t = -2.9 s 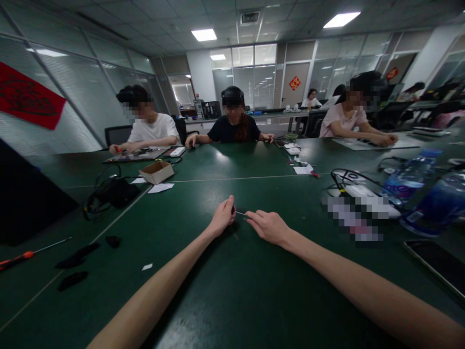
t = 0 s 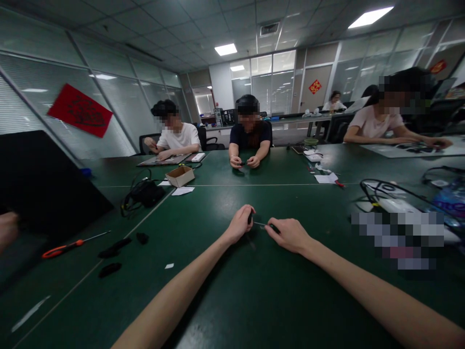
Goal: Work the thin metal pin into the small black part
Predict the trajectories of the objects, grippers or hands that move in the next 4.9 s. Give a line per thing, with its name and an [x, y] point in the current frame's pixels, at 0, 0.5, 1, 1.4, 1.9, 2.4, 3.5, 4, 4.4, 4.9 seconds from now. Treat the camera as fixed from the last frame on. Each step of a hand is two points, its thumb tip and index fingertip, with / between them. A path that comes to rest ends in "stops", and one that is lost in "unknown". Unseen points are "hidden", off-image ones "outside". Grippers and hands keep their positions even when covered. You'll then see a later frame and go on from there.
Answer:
right hand: [268, 229]/[270, 228] [269, 230]/[265, 226] [266, 233]/[262, 225] stops

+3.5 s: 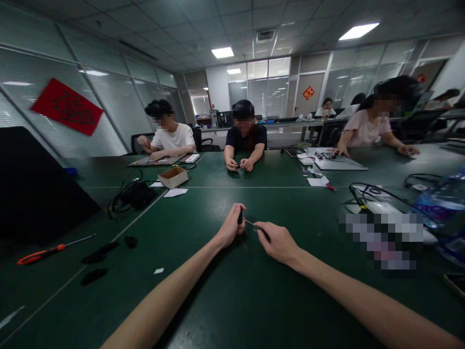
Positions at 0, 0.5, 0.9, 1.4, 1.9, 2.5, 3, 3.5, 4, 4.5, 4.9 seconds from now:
right hand: [261, 233]/[255, 225] [260, 234]/[253, 225] [261, 236]/[253, 225] [260, 236]/[254, 226] [260, 234]/[255, 226] [259, 235]/[253, 227] [259, 235]/[254, 228] [259, 236]/[253, 227] [261, 238]/[253, 230] [255, 236]/[248, 232] [253, 230]/[248, 227]

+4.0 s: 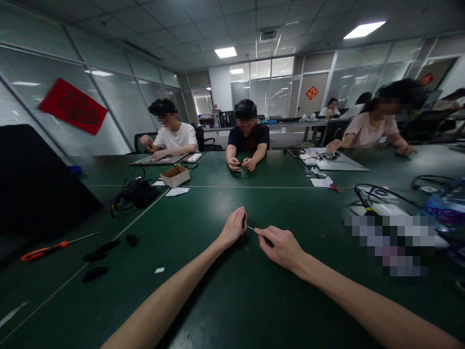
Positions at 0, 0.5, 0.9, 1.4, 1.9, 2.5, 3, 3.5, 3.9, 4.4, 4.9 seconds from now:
right hand: [263, 239]/[255, 230] [257, 237]/[250, 233] [255, 231]/[250, 228] [259, 234]/[253, 229] [260, 234]/[253, 229] [262, 237]/[254, 232] [264, 236]/[256, 229] [263, 235]/[256, 230] [263, 235]/[256, 229] [262, 238]/[256, 231] [260, 232]/[256, 229]

